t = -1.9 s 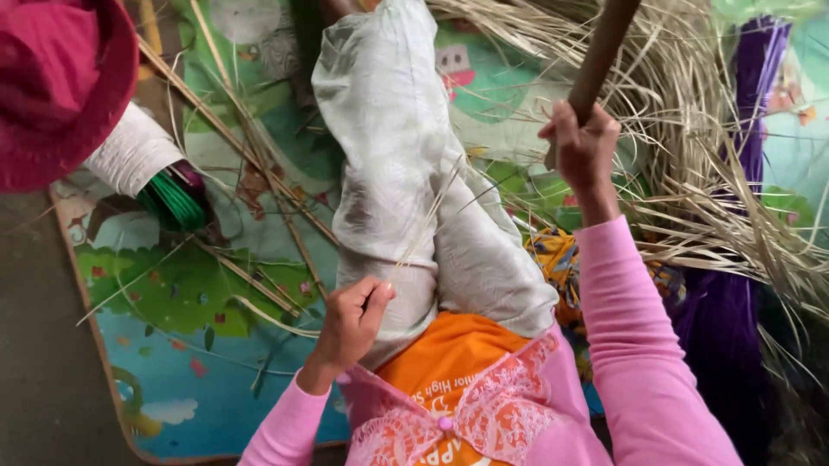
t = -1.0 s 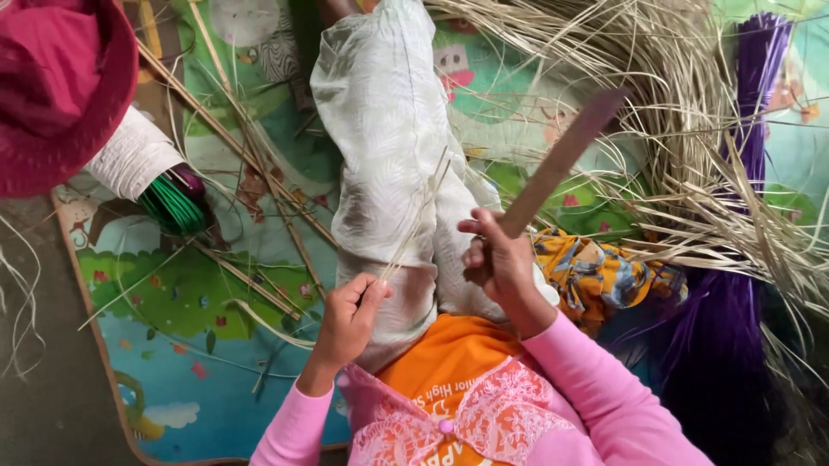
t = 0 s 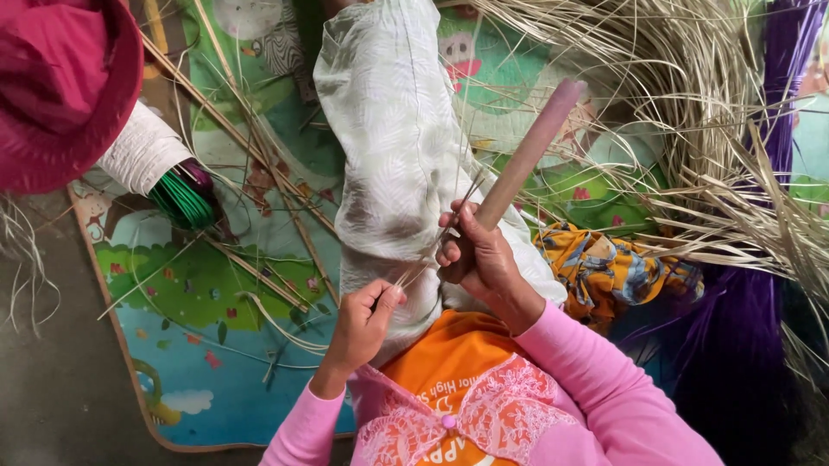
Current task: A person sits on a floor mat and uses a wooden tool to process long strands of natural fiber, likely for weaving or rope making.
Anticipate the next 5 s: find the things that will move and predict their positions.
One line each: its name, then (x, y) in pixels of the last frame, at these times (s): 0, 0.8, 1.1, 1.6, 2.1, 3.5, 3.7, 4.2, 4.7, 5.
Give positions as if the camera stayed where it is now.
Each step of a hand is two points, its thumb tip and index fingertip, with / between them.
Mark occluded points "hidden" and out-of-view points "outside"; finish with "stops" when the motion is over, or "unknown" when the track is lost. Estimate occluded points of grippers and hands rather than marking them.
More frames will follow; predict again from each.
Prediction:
long flat brown knife-like tool: (518, 168) (568, 205) (476, 326) (484, 340) (542, 160) (482, 188) (486, 186) (723, 109) (560, 140) (571, 135)
thin split pale fiber strands: (425, 259) (422, 257) (454, 248) (450, 252) (440, 245) (423, 254) (421, 257) (159, 288) (441, 229) (430, 241)
left hand: (396, 290)/(405, 306) (410, 266)/(396, 239) (432, 241)/(428, 261) (420, 242)/(435, 250) (380, 231)/(402, 240) (423, 248)/(422, 252) (417, 260)/(414, 267) (63, 332)/(72, 334) (448, 242)/(455, 227) (422, 256)/(431, 259)
right hand: (468, 208)/(460, 204) (444, 246)/(448, 241) (438, 250)/(438, 254) (436, 255)/(435, 259) (470, 224)/(474, 200) (435, 230)/(434, 236) (443, 220)/(442, 223) (634, 110)/(633, 115) (471, 207)/(483, 204) (501, 173)/(503, 182)

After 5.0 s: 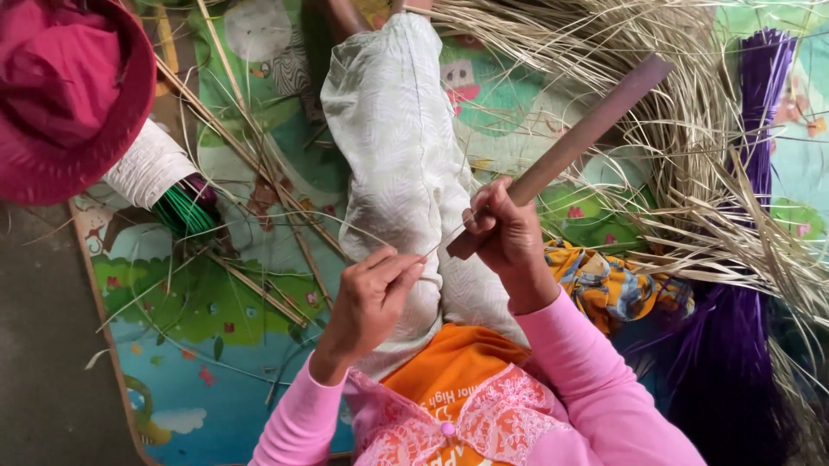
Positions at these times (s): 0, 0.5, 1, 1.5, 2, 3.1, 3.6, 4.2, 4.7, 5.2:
long flat brown knife-like tool: (563, 151) (556, 149) (567, 154) (616, 154) (621, 175) (557, 250) (607, 294) (646, 329) (474, 178) (570, 202)
thin split pale fiber strands: (430, 250) (420, 251) (442, 266) (433, 262) (422, 292) (91, 127) hidden hidden hidden hidden
left hand: (424, 262)/(432, 266) (393, 273)/(408, 281) (410, 287)/(430, 283) (402, 273)/(402, 268) (394, 304)/(402, 309) (81, 51)/(113, 23) (339, 54)/outside (425, 69)/(429, 22) (428, 41)/(433, 45) (400, 66)/(404, 62)
right hand: (498, 186)/(499, 195) (518, 174)/(507, 181) (544, 168)/(537, 177) (562, 186)/(545, 200) (558, 235)/(539, 243) (496, 323)/(476, 361) unknown

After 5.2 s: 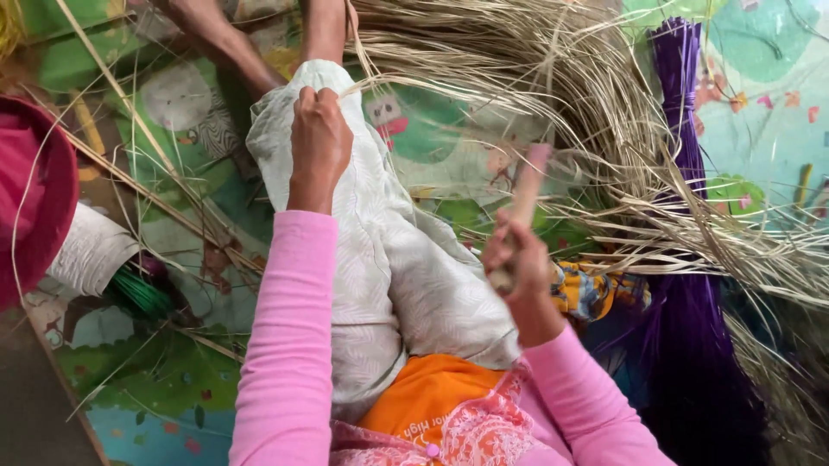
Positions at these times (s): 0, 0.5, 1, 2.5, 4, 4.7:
long flat brown knife-like tool: (522, 214) (462, 178) (477, 165) (467, 151) (528, 99) (518, 149)
long pale fiber strip: (395, 80) (429, 136) (400, 222) (406, 230) (426, 194) (412, 183)
left hand: (332, 113)/(335, 108) (374, 175)/(372, 188) (375, 250)/(372, 234) (396, 238)/(393, 255) (379, 256)/(378, 283) (374, 205)/(370, 173)
right hand: (510, 222)/(505, 215) (403, 229)/(402, 221) (420, 215)/(417, 206) (405, 235)/(406, 226) (479, 128)/(474, 139) (468, 158)/(463, 158)

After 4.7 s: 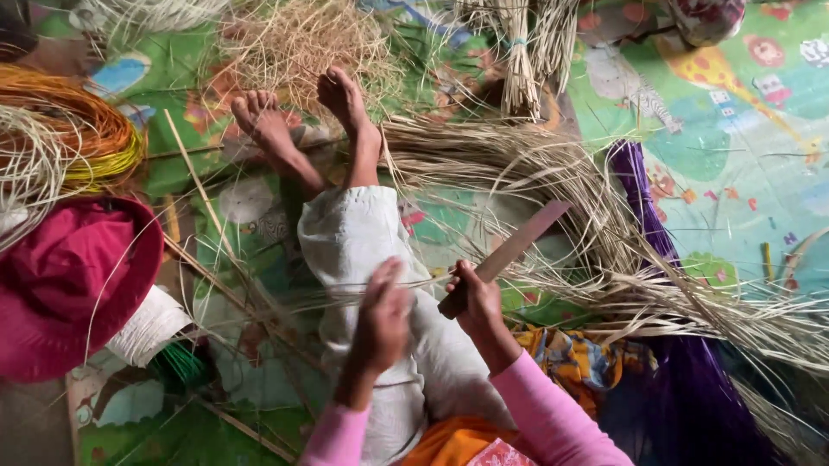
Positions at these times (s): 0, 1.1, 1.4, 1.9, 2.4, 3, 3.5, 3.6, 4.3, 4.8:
long flat brown knife-like tool: (505, 255) (601, 224) (580, 230) (442, 243) (640, 215) (676, 169) (753, 186) (767, 190) (458, 248) (445, 259)
long pale fiber strip: (421, 285) (341, 334) (129, 397) (307, 375) (418, 321) (370, 309) (276, 301) (364, 287) (426, 295) (412, 283)
left hand: (395, 295)/(394, 268) (323, 84)/(316, 83) (328, 82)/(315, 84) (416, 348)/(416, 350) (272, 413)/(276, 407) (81, 460)/(96, 458) (250, 353)/(254, 332) (301, 325)/(313, 306) (411, 317)/(420, 315) (398, 302)/(403, 315)
right hand: (466, 263)/(462, 264) (569, 216)/(561, 223) (557, 236)/(533, 246) (430, 318)/(411, 318) (594, 223)/(584, 225) (646, 177)/(648, 173) unknown

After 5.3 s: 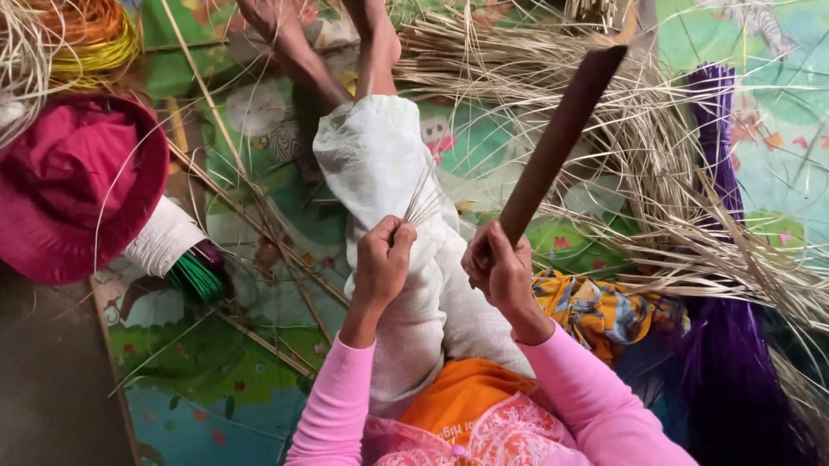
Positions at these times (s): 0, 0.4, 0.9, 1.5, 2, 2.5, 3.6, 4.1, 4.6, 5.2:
long flat brown knife-like tool: (547, 158) (533, 128) (384, 161) (438, 123) (584, 93) (426, 168) (530, 96) (458, 169) (418, 171) (401, 190)
long pale fiber strip: (418, 205) (425, 210) (412, 235) (429, 231) (438, 244) (419, 256) (431, 264) (381, 221) (377, 260) (367, 230)
left hand: (411, 229)/(413, 246) (412, 231)/(415, 245) (420, 234)/(424, 248) (422, 256)/(415, 280) (395, 280)/(393, 304) (415, 260)/(414, 282) (408, 317)/(393, 339) (333, 272)/(314, 245) (437, 276)/(439, 273) (426, 274)/(422, 285)
right hand: (496, 222)/(474, 250) (463, 196)/(456, 221) (412, 226)/(423, 231) (447, 179)/(452, 187) (565, 129)/(571, 137) (424, 238)/(429, 261) (514, 150)/(512, 160) (470, 223)/(480, 236) (430, 248)/(426, 245) (416, 245)/(424, 253)

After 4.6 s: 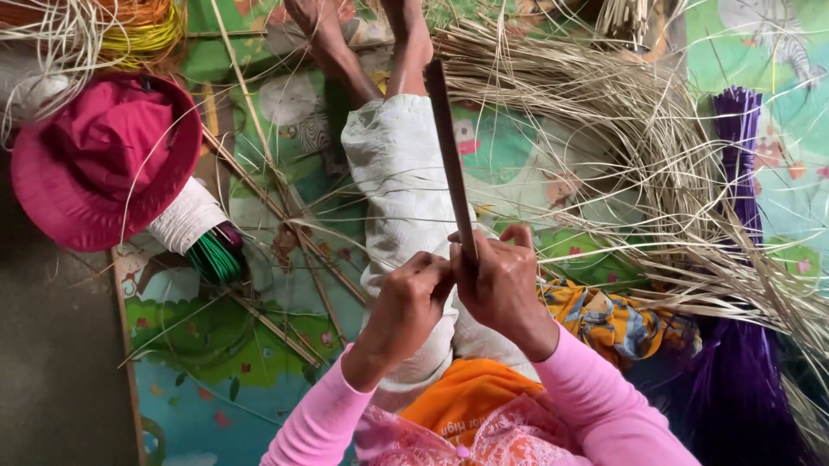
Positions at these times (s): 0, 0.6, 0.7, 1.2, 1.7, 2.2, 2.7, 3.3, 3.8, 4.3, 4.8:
long flat brown knife-like tool: (452, 168) (432, 187) (450, 174) (675, 86) (425, 187) (513, 121) (482, 195) (397, 212) (499, 142) (695, 90) (417, 209)
long pale fiber strip: (402, 252) (393, 223) (395, 223) (438, 296) (404, 260) (414, 324) (381, 216) (415, 284) (454, 293) (470, 287) (430, 312)
left hand: (458, 274)/(461, 272) (446, 272)/(441, 282) (448, 275)/(443, 286) (388, 332)/(386, 345) (423, 281)/(421, 278) (396, 359)/(392, 367) (315, 335)/(285, 279) (427, 315)/(428, 311) (438, 330)/(436, 337) (387, 360)/(392, 368) (427, 329)/(428, 333)
right hand: (456, 245)/(451, 242) (441, 242)/(447, 250) (447, 231)/(454, 244) (630, 138)/(617, 166) (425, 264)/(424, 276) (491, 180)/(488, 181) (494, 252)/(494, 263) (428, 276)/(437, 284) (494, 199)/(497, 209) (653, 145)/(643, 166) (429, 271)/(430, 274)

